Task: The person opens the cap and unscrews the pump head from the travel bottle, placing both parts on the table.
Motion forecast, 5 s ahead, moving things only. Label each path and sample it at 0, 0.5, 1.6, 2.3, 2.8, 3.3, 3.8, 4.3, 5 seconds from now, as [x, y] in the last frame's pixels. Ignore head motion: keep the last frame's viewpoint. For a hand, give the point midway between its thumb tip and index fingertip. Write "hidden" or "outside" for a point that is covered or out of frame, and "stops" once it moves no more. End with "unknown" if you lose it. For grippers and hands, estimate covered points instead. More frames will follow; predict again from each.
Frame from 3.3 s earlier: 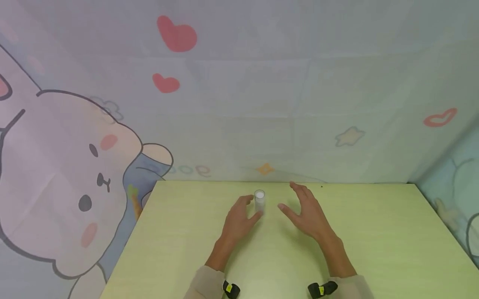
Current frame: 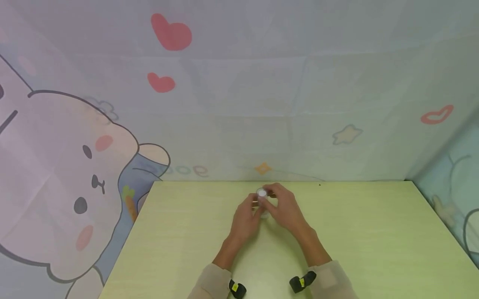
small clear travel bottle: [262, 206] [270, 211] [276, 211] stops
clear plastic cap: [262, 194] [271, 198] [277, 198] stops
white pump head: [262, 195] [271, 199] [277, 199] stops
left hand: [261, 197] [269, 201] [274, 200] stops
right hand: [258, 192] [266, 195] [273, 195] stops

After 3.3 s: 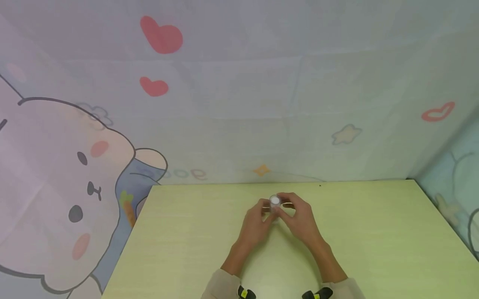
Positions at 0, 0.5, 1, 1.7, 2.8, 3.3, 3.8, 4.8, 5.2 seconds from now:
clear plastic cap: [275, 201] [275, 201] [276, 200] [277, 199] [278, 197] [280, 196] [283, 194] [288, 194] [289, 193]
right hand: [271, 199] [271, 199] [271, 199] [272, 198] [274, 196] [275, 195] [278, 193] [284, 192] [284, 192]

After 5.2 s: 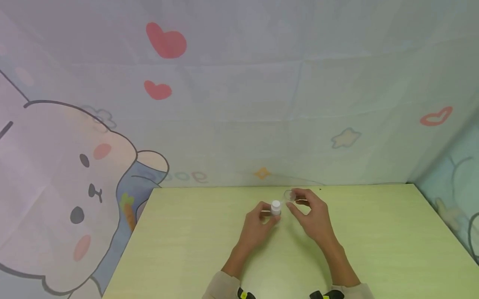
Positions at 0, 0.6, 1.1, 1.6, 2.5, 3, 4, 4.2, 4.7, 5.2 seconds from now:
clear plastic cap: [289, 196] [291, 197] [290, 199] [289, 201] [288, 204] [288, 207] [288, 212] stops
right hand: [284, 195] [286, 196] [286, 198] [285, 199] [284, 203] [284, 206] [283, 211] stops

